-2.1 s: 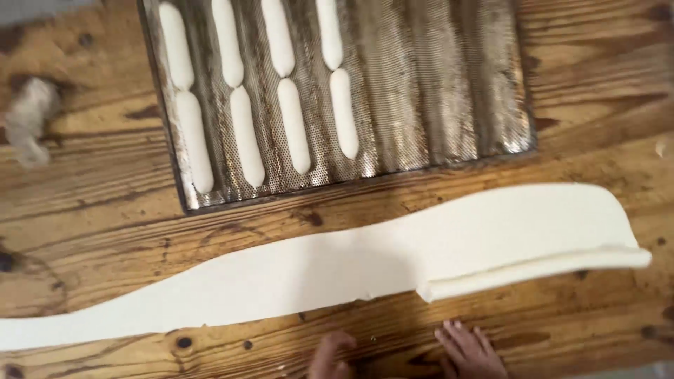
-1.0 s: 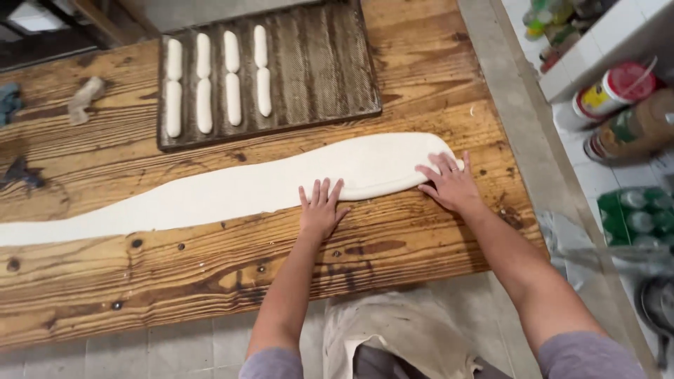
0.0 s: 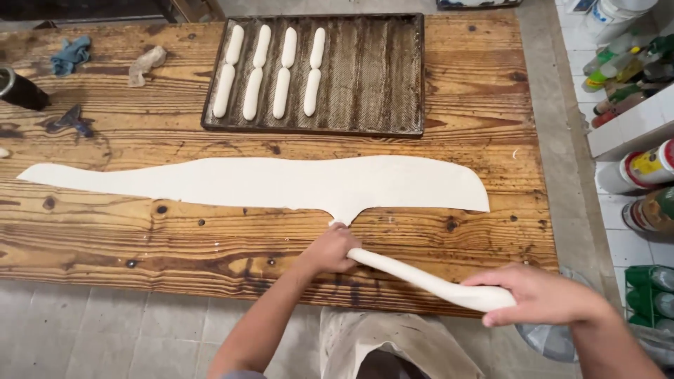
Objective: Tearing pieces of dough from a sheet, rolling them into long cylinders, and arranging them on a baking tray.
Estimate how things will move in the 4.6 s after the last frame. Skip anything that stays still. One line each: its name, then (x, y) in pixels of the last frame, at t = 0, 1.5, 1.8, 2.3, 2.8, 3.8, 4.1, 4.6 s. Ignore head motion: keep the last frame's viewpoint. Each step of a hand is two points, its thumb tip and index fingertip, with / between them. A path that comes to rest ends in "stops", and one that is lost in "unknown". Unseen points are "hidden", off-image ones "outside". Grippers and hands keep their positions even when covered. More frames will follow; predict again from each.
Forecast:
rolled dough cylinder: (421, 279) (384, 255) (384, 234) (377, 224) (378, 248) (373, 289) (370, 279) (362, 241)
left hand: (353, 260)/(354, 257) (401, 281)/(397, 247) (377, 236)/(366, 205) (321, 209)/(304, 187) (301, 234)/(286, 213) (266, 277)/(272, 256) (267, 258)/(266, 240) (267, 214)/(263, 195)
right hand: (485, 323)/(461, 289) (396, 281)/(395, 254) (410, 231)/(421, 206) (448, 215)/(467, 193) (455, 228)/(473, 205) (490, 271)/(476, 245) (482, 251)/(472, 231) (471, 201)/(470, 188)

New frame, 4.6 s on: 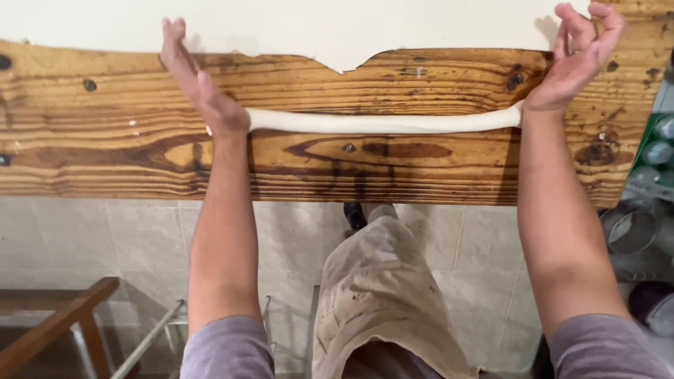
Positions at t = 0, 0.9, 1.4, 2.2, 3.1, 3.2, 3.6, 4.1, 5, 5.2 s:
rolled dough cylinder: (381, 124) (379, 127) (382, 144) (393, 154) (394, 132) (391, 136) (368, 156) (356, 153) (334, 139) (331, 117)
left hand: (198, 73)/(180, 29) (218, 92)/(194, 47) (239, 146)/(238, 101) (236, 102)/(238, 61) (307, 136)/(311, 107) (300, 149)/(311, 129) (265, 189)/(270, 165) (212, 170)/(209, 138) (214, 182)/(215, 143) (215, 181)/(215, 145)
right hand: (594, 45)/(594, 14) (559, 68)/(574, 43) (552, 145)/(541, 119) (565, 97)/(554, 65) (481, 102)/(464, 80) (452, 106)/(423, 91) (404, 133)/(378, 119) (386, 114)/(363, 97) (330, 109)/(343, 58) (343, 58)/(360, 20)

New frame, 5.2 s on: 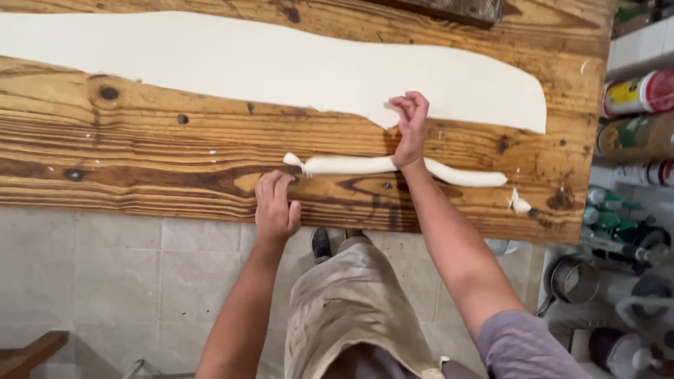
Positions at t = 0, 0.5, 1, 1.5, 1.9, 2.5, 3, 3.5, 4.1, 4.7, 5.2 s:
rolled dough cylinder: (379, 164) (362, 173) (346, 188) (351, 202) (352, 191) (361, 178) outside outside stops
short dough cylinder: hidden hidden (462, 178) (462, 178) (462, 178) (462, 178) (462, 178) (461, 175) (454, 111) (430, 130) (419, 130)
left hand: (297, 207)/(294, 179) (294, 206)/(290, 180) (316, 200)/(310, 173) (337, 222)/(335, 199) (356, 198)/(349, 165) (359, 220)/(355, 196) outside (368, 90)/(367, 84) (470, 141)/(453, 119) (405, 161)/(400, 140) (410, 163)/(401, 150)
right hand: (403, 123)/(411, 100) (394, 134)/(398, 110) (398, 147)/(398, 124) (369, 217)/(371, 190) (361, 195)/(357, 164) (372, 166)/(365, 155) outside (432, 202)/(429, 166) (453, 107)/(453, 102) (465, 110)/(462, 101) (441, 97)/(443, 83)

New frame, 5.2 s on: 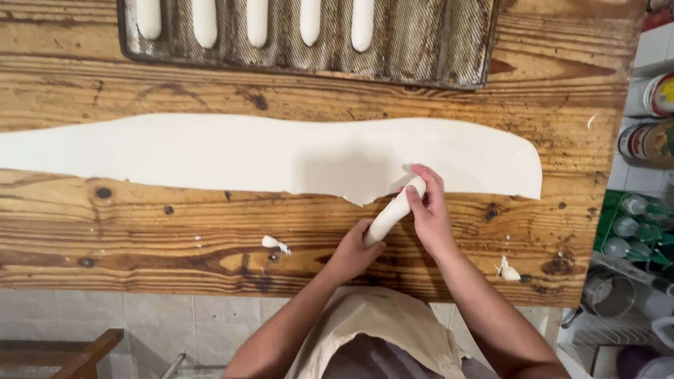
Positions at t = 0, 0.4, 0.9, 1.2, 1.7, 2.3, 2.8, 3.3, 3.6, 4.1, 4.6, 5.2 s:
rolled dough cylinder: (362, 23) (362, 23) outside outside (360, 4) outside outside outside outside outside (355, 35) (355, 35)
short dough cylinder: (395, 211) (393, 40) hidden hidden hidden hidden hidden outside outside outside outside hidden
left hand: (386, 245)/(380, 225) (391, 88)/(383, 72) outside outside (341, 13)/(342, 6) (346, 21)/(348, 3) outside outside outside outside (273, 123)/(268, 92) (280, 275)/(288, 257)
right hand: (412, 186)/(417, 167) outside outside outside outside (394, 2)/outside outside outside outside outside (523, 114)/(540, 91) (432, 297)/(430, 275)

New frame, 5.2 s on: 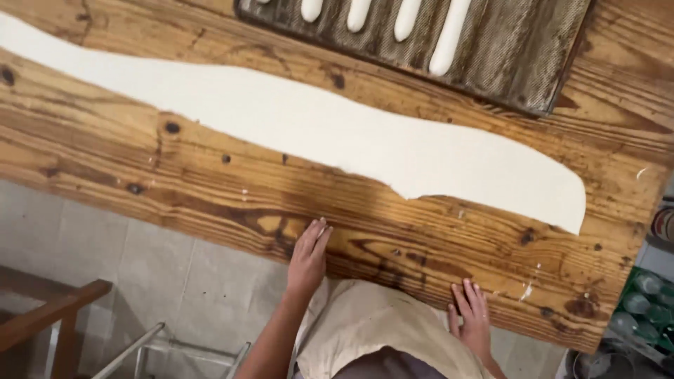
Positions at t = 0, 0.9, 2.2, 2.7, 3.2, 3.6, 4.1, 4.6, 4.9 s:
small dough scrap: hidden hidden hidden hidden (229, 259) (288, 254) (311, 257) (312, 254) (300, 253)
ragged dough scrap: hidden hidden hidden (327, 224) hidden hidden hidden (541, 272) hidden
left hand: (317, 244)/(330, 229) (192, 245)/(199, 236) (195, 257)/(202, 252) (195, 263)/(202, 259) (237, 257)/(240, 252) (300, 252)/(303, 252) (325, 254)/(327, 255) (324, 251)/(327, 251) (311, 250)/(315, 250)
right hand: (451, 307)/(454, 285) (379, 239)/(391, 219) (288, 223)/(293, 201) (325, 223)/(334, 199) (438, 279)/(443, 266) (512, 285)/(527, 270) (544, 269)/(538, 267) (546, 275)/(567, 263) (519, 275)/(520, 255)

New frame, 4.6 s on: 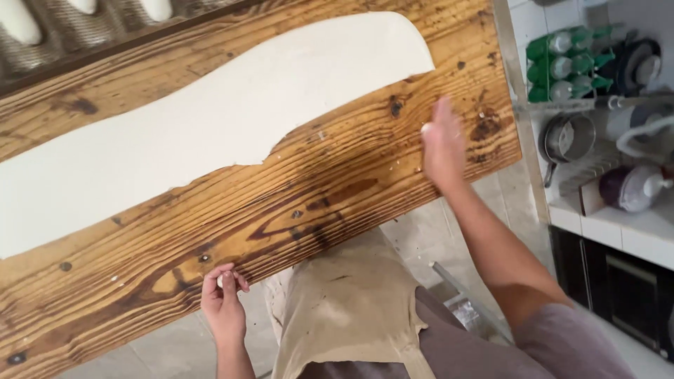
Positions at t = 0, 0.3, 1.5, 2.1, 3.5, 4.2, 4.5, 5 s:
small dough scrap: (220, 281) (209, 290) hidden hidden hidden hidden hidden outside
ragged dough scrap: (425, 130) hidden hidden hidden hidden outside hidden hidden
left hand: (225, 273)/(232, 267) (214, 280)/(220, 275) outside outside outside outside outside outside
right hand: (429, 129)/(441, 103) (405, 150)/(398, 129) (135, 297)/(104, 283) (111, 316)/(77, 308) outside outside outside outside

